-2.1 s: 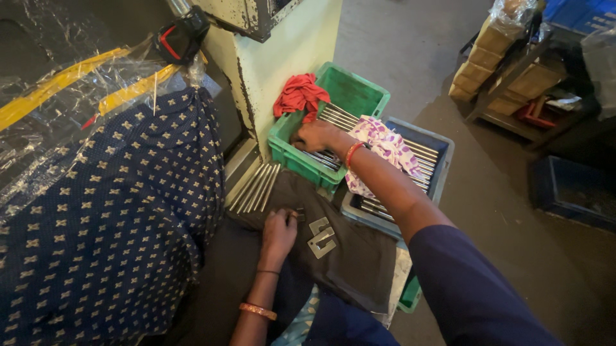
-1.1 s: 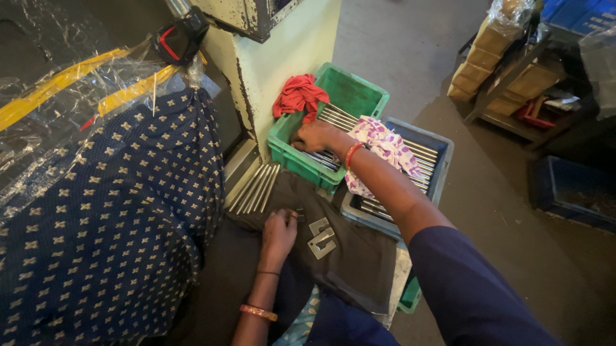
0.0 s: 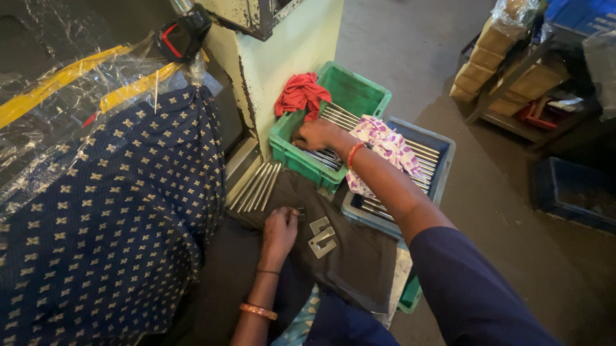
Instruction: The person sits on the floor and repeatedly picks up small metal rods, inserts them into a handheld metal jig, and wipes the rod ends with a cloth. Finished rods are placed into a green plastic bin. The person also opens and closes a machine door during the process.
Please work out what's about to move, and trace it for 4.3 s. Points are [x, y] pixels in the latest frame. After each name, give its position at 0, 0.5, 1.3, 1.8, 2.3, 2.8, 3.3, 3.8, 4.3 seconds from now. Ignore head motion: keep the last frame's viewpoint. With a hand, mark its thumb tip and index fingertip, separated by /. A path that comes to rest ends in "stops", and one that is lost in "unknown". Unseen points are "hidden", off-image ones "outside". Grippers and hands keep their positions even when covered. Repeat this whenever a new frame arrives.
shiny metal rod: hidden hidden hidden hidden hidden [273, 190] [279, 182] [298, 194] [277, 130]
left hand: [294, 213]/[293, 214] [293, 212]/[292, 213] [299, 223]/[299, 221] [292, 263]/[293, 261] [296, 273]/[295, 270] stops
right hand: [295, 145]/[294, 143] [293, 146]/[292, 143] [293, 140]/[301, 137] [290, 117]/[286, 117] [281, 196]/[265, 188] [275, 196]/[265, 189] [275, 192]/[277, 182] [281, 200]/[277, 197] [267, 124]/[261, 114]

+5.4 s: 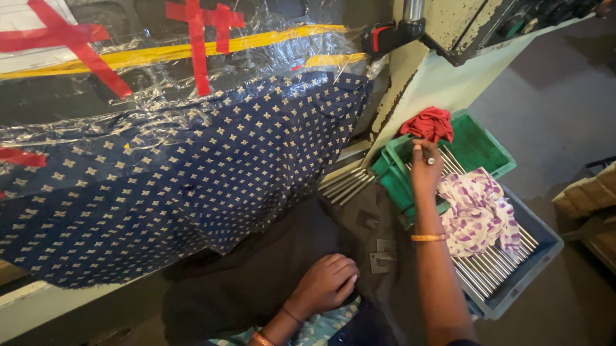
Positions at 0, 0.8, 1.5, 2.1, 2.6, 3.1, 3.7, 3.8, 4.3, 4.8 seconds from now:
shiny metal rod: [427, 156] [422, 156] [422, 156] [421, 156] [417, 157] [418, 154] [399, 183] [380, 198] [353, 245] [365, 239]
right hand: [416, 148]/[415, 144] [402, 154]/[399, 150] [402, 152]/[399, 150] [402, 153]/[398, 151] [399, 154]/[396, 152] [401, 151]/[398, 150] [379, 172]/[379, 168] [359, 194]/[361, 190] [330, 240]/[336, 224] [379, 226]/[353, 237]

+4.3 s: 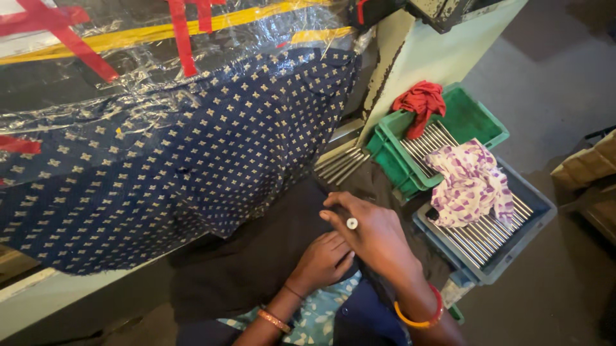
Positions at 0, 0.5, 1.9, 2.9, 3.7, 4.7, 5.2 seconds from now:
shiny metal rod: [347, 220] [358, 213] [424, 142] [414, 146] stops
right hand: [325, 216]/[330, 201] [371, 200]/[347, 211] [413, 135]/[418, 132] [402, 143]/[411, 148] [401, 143]/[413, 152] stops

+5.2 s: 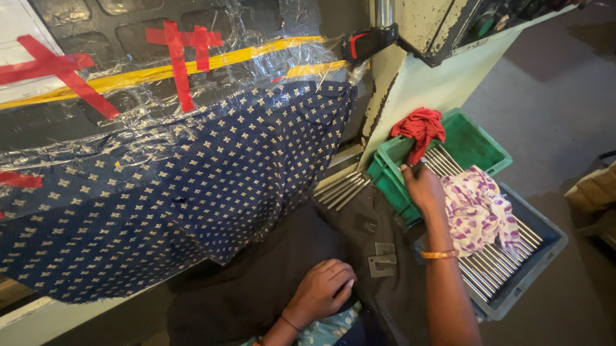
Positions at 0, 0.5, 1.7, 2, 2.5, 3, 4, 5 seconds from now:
shiny metal rod: [416, 170] [416, 170] [415, 169] [416, 168] [417, 167] [415, 168] [422, 170] [430, 178]
left hand: [351, 284]/[352, 280] [351, 283]/[352, 280] [352, 284]/[352, 280] [354, 283]/[354, 280] [354, 283]/[355, 279] [344, 221]/[345, 203] [407, 32]/[384, 41] [420, 45]/[395, 44]
right hand: [402, 167]/[415, 180] [403, 167]/[416, 178] [401, 166]/[415, 179] [402, 165]/[415, 177] [403, 164]/[416, 177] [402, 165]/[411, 173] [408, 167]/[414, 175] [415, 172]/[422, 183]

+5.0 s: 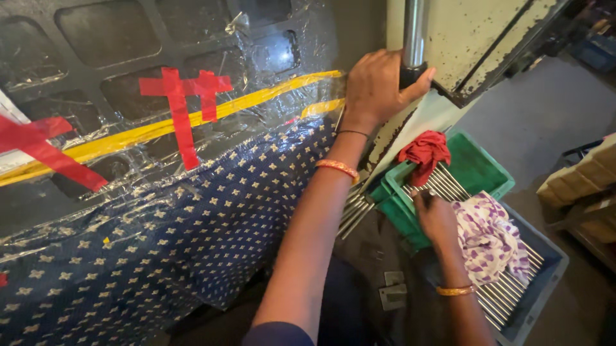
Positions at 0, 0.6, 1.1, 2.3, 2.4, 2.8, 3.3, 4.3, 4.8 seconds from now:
sliding machine door with taped window and blue patterned cloth: [192, 169] [191, 169] [188, 168] [181, 168] [181, 168] [181, 169] [180, 167] [179, 167] [179, 161]
left hand: [433, 74]/[403, 70] [435, 76]/[407, 68] [434, 75]/[405, 69] [425, 73]/[396, 70] [425, 73]/[397, 69] [424, 74]/[397, 70] [423, 73]/[395, 68] [420, 71]/[392, 69] [418, 68]/[390, 70]

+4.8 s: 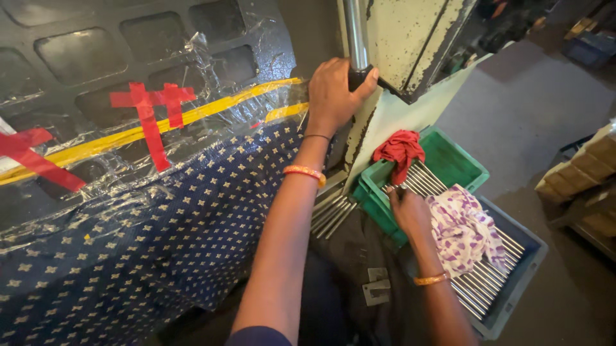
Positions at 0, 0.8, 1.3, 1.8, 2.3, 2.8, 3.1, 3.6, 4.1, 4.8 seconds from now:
sliding machine door with taped window and blue patterned cloth: [163, 170] [155, 160] [157, 161] [252, 109] [271, 76] [232, 7] [242, 9] [246, 9] [239, 12] [248, 16]
shiny metal rod: [400, 191] [405, 172] [442, 142] [462, 113] [347, 105] [278, 17] [277, 48] [276, 21] [269, 13] [277, 15]
shiny metal rod: hidden hidden hidden [333, 26] [333, 26] outside outside outside outside outside
left hand: [379, 73]/[356, 76] [365, 63]/[346, 67] [326, 70]/[310, 80] [310, 76]/[300, 81] [332, 92]/[316, 62] [289, 40]/[273, 22] [297, 43]/[282, 23] [294, 42]/[283, 25] [277, 39]/[274, 27] [300, 48]/[287, 29]
right hand: [390, 189]/[398, 198] [395, 170]/[407, 179] [431, 138]/[438, 146] [474, 107]/[455, 108] [347, 74]/[325, 87] outside/[262, 7] [276, 22]/[269, 24] [285, 0]/outside outside outside

